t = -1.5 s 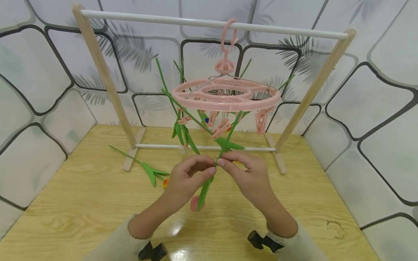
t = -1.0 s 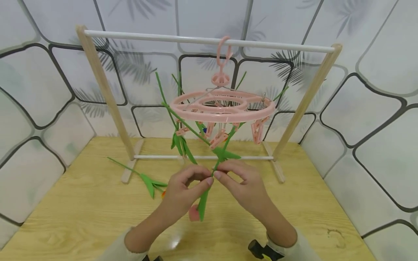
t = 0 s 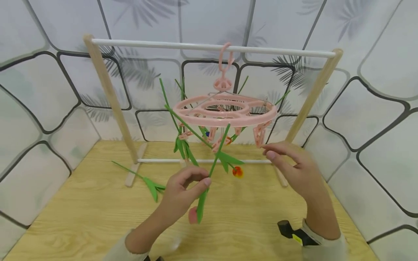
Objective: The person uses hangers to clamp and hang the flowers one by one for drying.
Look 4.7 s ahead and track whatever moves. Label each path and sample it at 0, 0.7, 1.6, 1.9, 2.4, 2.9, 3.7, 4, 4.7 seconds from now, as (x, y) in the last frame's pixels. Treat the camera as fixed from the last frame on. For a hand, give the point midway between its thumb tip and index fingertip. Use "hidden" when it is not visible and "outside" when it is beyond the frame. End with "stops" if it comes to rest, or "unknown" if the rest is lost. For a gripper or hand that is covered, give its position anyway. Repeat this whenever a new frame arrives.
pink tulip with green stem: (209, 178) (206, 178) (205, 178) (205, 177) (202, 174) (197, 172) (187, 166) stops
pink round clip hanger: (225, 109) (224, 110) (220, 110) (219, 110) (218, 110) (216, 109) (213, 108) (214, 109) (218, 110)
left hand: (209, 180) (207, 178) (206, 178) (205, 177) (203, 174) (199, 171) (188, 165) stops
right hand: (265, 152) (272, 112) (260, 123) (252, 127) (238, 126) (222, 125) (203, 122) (206, 122) (213, 122)

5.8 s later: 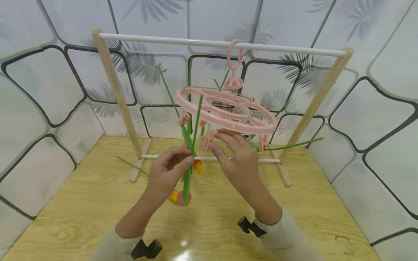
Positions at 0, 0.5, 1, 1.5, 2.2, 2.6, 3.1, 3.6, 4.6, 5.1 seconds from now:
pink tulip with green stem: (192, 158) (191, 157) (192, 158) (191, 158) (190, 156) (190, 150) (196, 141) (201, 141) (206, 148) (206, 148)
left hand: (192, 157) (192, 158) (192, 158) (193, 158) (192, 156) (191, 149) (196, 138) (200, 140) (203, 146) (203, 144)
right hand: (211, 141) (210, 139) (209, 140) (211, 137) (212, 141) (215, 141) (219, 141) stops

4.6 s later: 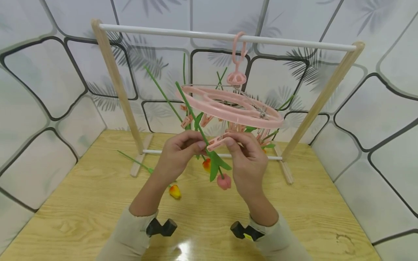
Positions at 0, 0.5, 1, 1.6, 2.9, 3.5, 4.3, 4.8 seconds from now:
pink tulip with green stem: (208, 146) (208, 146) (204, 144) (196, 140) (205, 148) stops
left hand: (205, 144) (205, 142) (202, 139) (198, 135) (158, 154) (137, 160) (135, 161) (134, 162)
right hand: (225, 138) (224, 139) (221, 140) (248, 138) (246, 130) (248, 129) (246, 129) (244, 129)

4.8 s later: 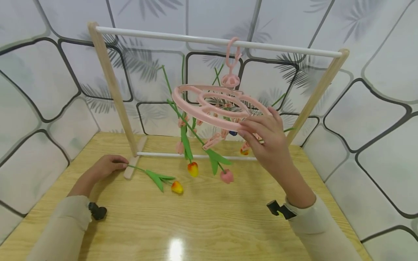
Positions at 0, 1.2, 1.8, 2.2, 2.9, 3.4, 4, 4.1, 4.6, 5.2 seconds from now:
orange-yellow tulip with green stem: (148, 172) (164, 179) (192, 183) (204, 178) (226, 175) (228, 169) (230, 170) (231, 170) (225, 167) (226, 167)
left hand: (129, 164) (142, 167) (169, 162) (177, 159) (196, 159) (198, 158) (204, 158) (203, 157) (217, 165) (224, 170)
right hand: (239, 129) (233, 127) (231, 128) (233, 129) (224, 165) (214, 167) (215, 167) (217, 165) (223, 164) (225, 163)

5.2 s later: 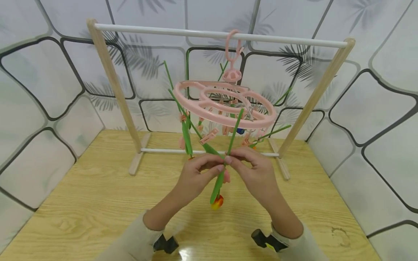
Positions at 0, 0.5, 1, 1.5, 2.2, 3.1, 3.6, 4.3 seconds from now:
orange-yellow tulip with green stem: (225, 164) (224, 165) (221, 164) (221, 165) (218, 165) (201, 151) (198, 150) (198, 148)
left hand: (225, 166) (224, 166) (221, 164) (221, 163) (219, 163) (200, 149) (198, 148) (197, 146)
right hand: (226, 159) (224, 158) (243, 147) (264, 128) (253, 129) (229, 130) (217, 131) (223, 128)

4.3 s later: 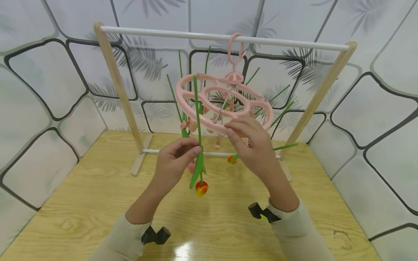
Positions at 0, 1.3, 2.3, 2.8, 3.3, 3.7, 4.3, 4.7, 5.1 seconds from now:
orange-yellow tulip with green stem: (201, 150) (202, 152) (205, 151) (206, 151) (216, 148) (222, 154) (225, 156) stops
left hand: (200, 148) (202, 149) (204, 150) (205, 149) (213, 146) (219, 150) (221, 153) stops
right hand: (225, 130) (224, 143) (222, 147) (226, 147) (230, 146) (233, 145) (236, 145) stops

